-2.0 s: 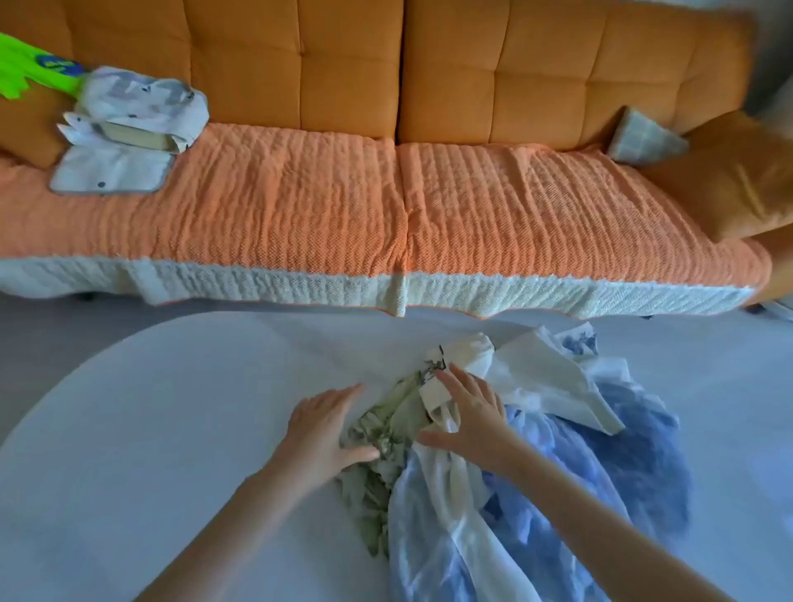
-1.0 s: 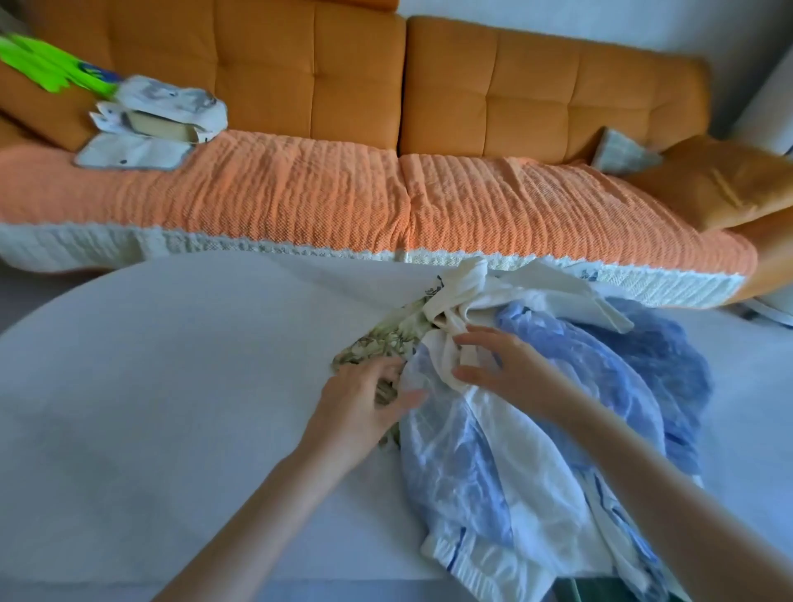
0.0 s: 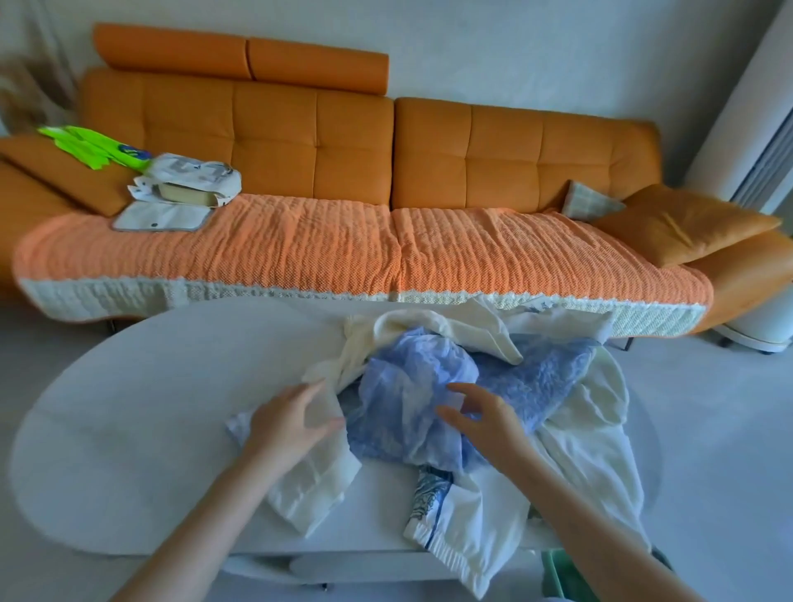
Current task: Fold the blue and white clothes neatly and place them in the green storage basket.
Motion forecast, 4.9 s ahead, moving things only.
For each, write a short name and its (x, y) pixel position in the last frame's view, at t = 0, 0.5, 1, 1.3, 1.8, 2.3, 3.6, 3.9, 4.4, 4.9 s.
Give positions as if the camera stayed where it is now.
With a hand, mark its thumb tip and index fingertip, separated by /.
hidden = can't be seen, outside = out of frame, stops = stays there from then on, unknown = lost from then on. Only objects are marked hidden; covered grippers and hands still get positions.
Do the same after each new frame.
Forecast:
blue and white short-sleeved hoodie: (428, 385) (407, 406) (396, 410) (402, 407) (374, 383) (335, 406) (281, 424) (307, 411) (320, 408) (260, 428)
left hand: (346, 417)/(321, 377) (205, 380)/(213, 355) (349, 490)/(328, 497) (308, 407)/(303, 364) (182, 324)/(185, 341) (258, 371)/(254, 354) (250, 456)/(210, 406) (189, 407)/(212, 361) (259, 397)/(243, 407) (167, 348)/(164, 321)
right hand: (435, 415)/(440, 393) (422, 447)/(409, 434) (437, 433)/(437, 400) (483, 367)/(502, 329) (469, 283)/(468, 285) (409, 330)/(405, 301) (307, 401)/(323, 346) (372, 326)/(371, 327) (364, 357)/(387, 342) (350, 389)/(379, 403)

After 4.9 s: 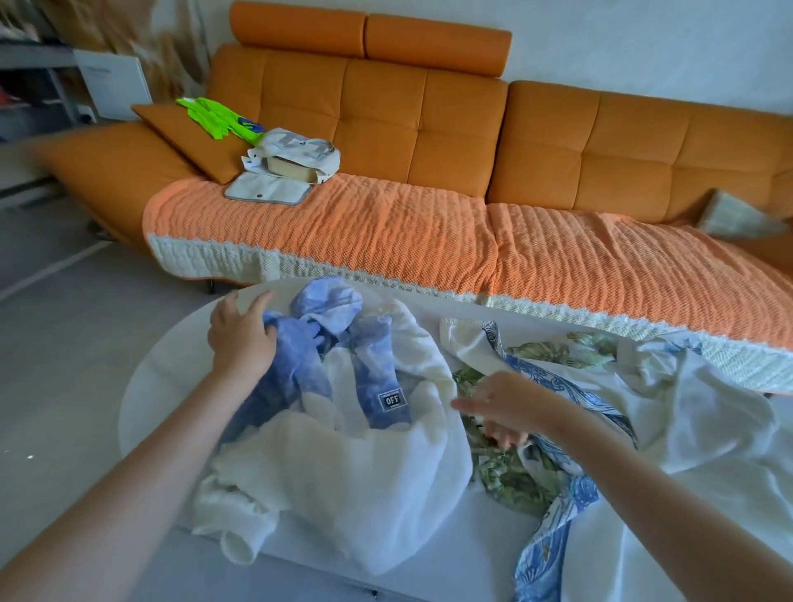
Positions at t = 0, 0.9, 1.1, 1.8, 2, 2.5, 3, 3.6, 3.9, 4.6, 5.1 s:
blue and white short-sleeved hoodie: (347, 428) (373, 387) (375, 389) (367, 397) (369, 395) (414, 450) (405, 443) (388, 451) (388, 437) (372, 429) (355, 434)
left hand: (267, 324)/(267, 295) (313, 377)/(310, 363) (280, 409)/(269, 383) (276, 510)/(271, 480) (281, 470)/(270, 470) (287, 500)/(288, 480) (280, 464)/(273, 432) (147, 428)/(169, 408) (173, 454)/(177, 403) (77, 389)/(82, 393) (104, 405)/(98, 422)
right hand: (453, 408)/(481, 429) (502, 344)/(512, 335) (473, 391)/(479, 363) (350, 519)/(365, 483) (393, 453)/(392, 450) (515, 449)/(506, 486) (355, 537)/(342, 471) (284, 468)/(274, 465) (242, 491)/(244, 493) (230, 473)/(242, 420) (204, 491)/(215, 437)

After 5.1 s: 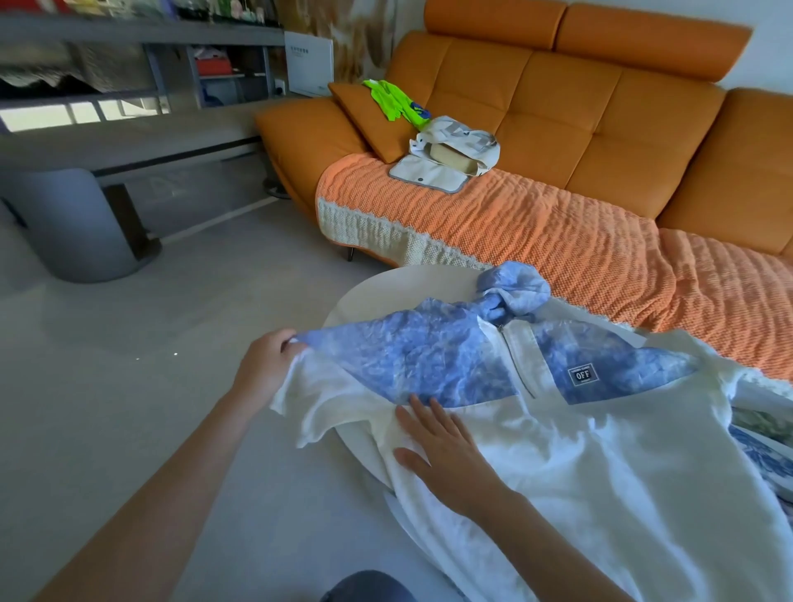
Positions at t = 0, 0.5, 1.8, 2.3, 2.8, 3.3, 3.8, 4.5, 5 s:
blue and white short-sleeved hoodie: (551, 447) (548, 444) (507, 392) (514, 384) (517, 393) (527, 417) (539, 426) (538, 443) (512, 428)
left hand: (312, 343)/(303, 356) (414, 371)/(410, 345) (469, 331)/(467, 303) (489, 325)/(479, 301) (426, 435)/(419, 402) (383, 456)/(383, 456) (396, 466)/(363, 428) (366, 492)/(383, 491) (598, 485)/(603, 453)
right hand: (403, 450)/(396, 400) (423, 409)/(429, 363) (562, 350)/(583, 329) (562, 350)/(566, 328) (600, 464)/(594, 430) (664, 563)/(666, 561) (686, 531)/(721, 556) outside (731, 505)/(723, 519)

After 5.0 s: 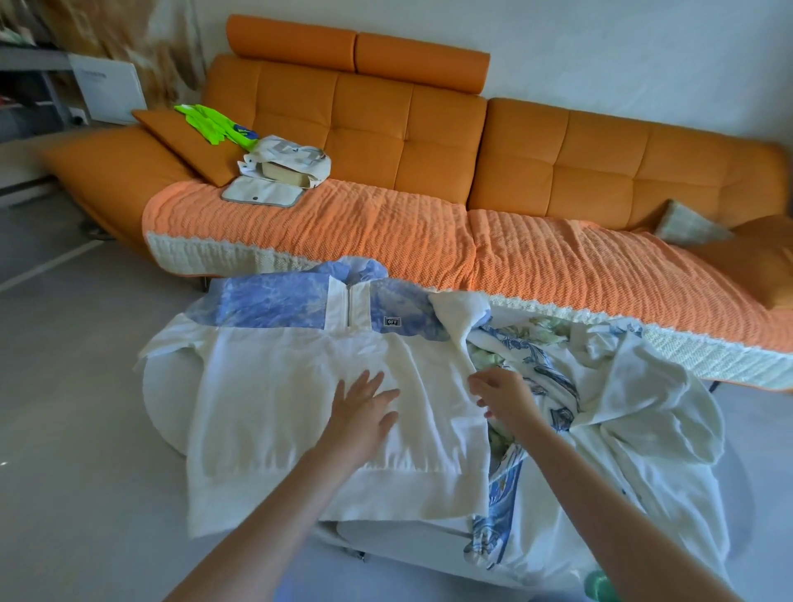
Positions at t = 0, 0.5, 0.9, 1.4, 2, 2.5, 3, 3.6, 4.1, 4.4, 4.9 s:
blue and white short-sleeved hoodie: (337, 385) (332, 374) (328, 375) (338, 370) (337, 369) (340, 368) (343, 369) (345, 364) (346, 367) (357, 366) (353, 367)
left hand: (393, 402)/(399, 380) (426, 392)/(407, 392) (445, 348)/(430, 351) (451, 366)/(443, 366) (452, 363)/(442, 368) (451, 364)/(442, 369) (458, 358)/(454, 349) (455, 360)/(450, 342) (502, 387)/(510, 362) (398, 332)/(390, 317) (379, 340)/(372, 319)
right hand: (476, 385)/(477, 397) (475, 334)/(480, 327) (476, 296)/(482, 322) (491, 285)/(501, 282) (458, 299)/(484, 289) (564, 332)/(564, 325) (521, 331)/(527, 335) (576, 316)/(573, 307) (528, 345)/(534, 359) (467, 309)/(464, 316) (368, 278)/(371, 276)

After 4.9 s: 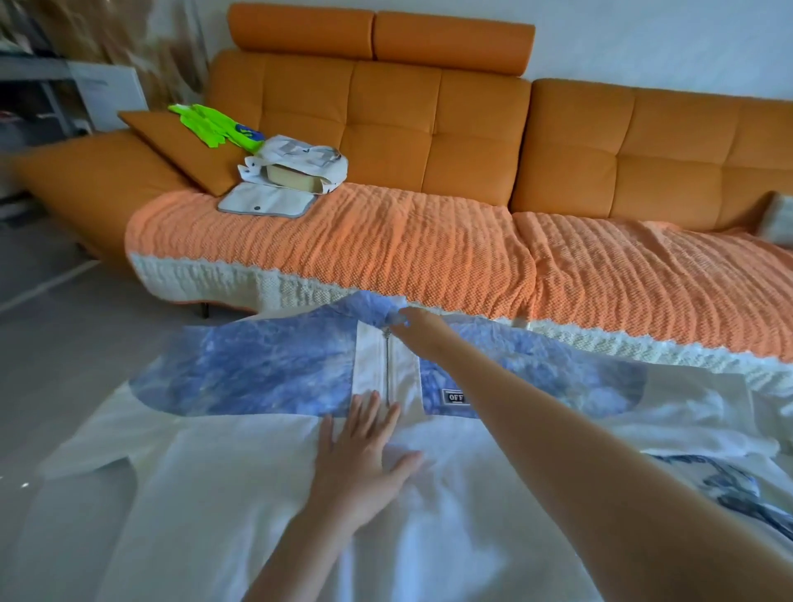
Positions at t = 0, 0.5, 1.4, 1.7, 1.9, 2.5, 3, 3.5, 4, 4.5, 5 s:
blue and white short-sleeved hoodie: (378, 472) (375, 460) (350, 452) (360, 452) (365, 453) (385, 504) (382, 514) (376, 523) (384, 513) (381, 496) (381, 500)
left hand: (422, 439)/(407, 395) (307, 357)/(298, 333) (291, 355)/(300, 341) (330, 296)/(314, 297) (379, 299)/(363, 304) (315, 457)/(365, 467) (362, 422)/(360, 424) (368, 478)/(374, 477) (330, 367)/(333, 394) (317, 334)/(324, 353) (339, 384)/(291, 374)
right hand: (398, 324)/(402, 318) (376, 301)/(383, 299) (343, 362)/(342, 365) (337, 422)/(336, 421) (336, 423)/(332, 422) (509, 351)/(456, 375) (436, 463)/(447, 471) (376, 523)/(421, 445) (413, 502)/(421, 507) (391, 523)/(407, 448) (424, 507)/(427, 438)

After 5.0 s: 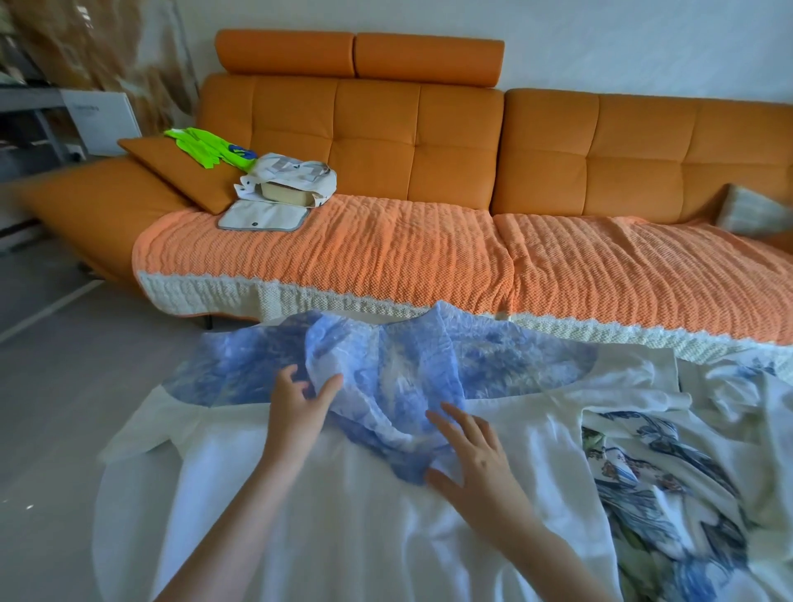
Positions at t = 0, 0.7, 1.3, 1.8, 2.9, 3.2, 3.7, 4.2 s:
blue and white short-sleeved hoodie: (384, 465) (373, 461) (373, 461) (373, 461) (373, 461) (366, 465) (370, 476) (360, 463)
left hand: (345, 375)/(303, 370) (373, 421)/(360, 418) (356, 340)/(341, 315) (359, 342)/(348, 318) (576, 504)/(538, 430) (552, 513)/(532, 483) (555, 504)/(541, 464) (449, 426)/(466, 419)
right hand: (419, 467)/(419, 413) (406, 427)/(410, 373) (400, 345)/(415, 316) (399, 345)/(410, 314) (626, 387)/(625, 368) (669, 383)/(683, 406) (651, 342)/(649, 345) (442, 410)/(432, 373)

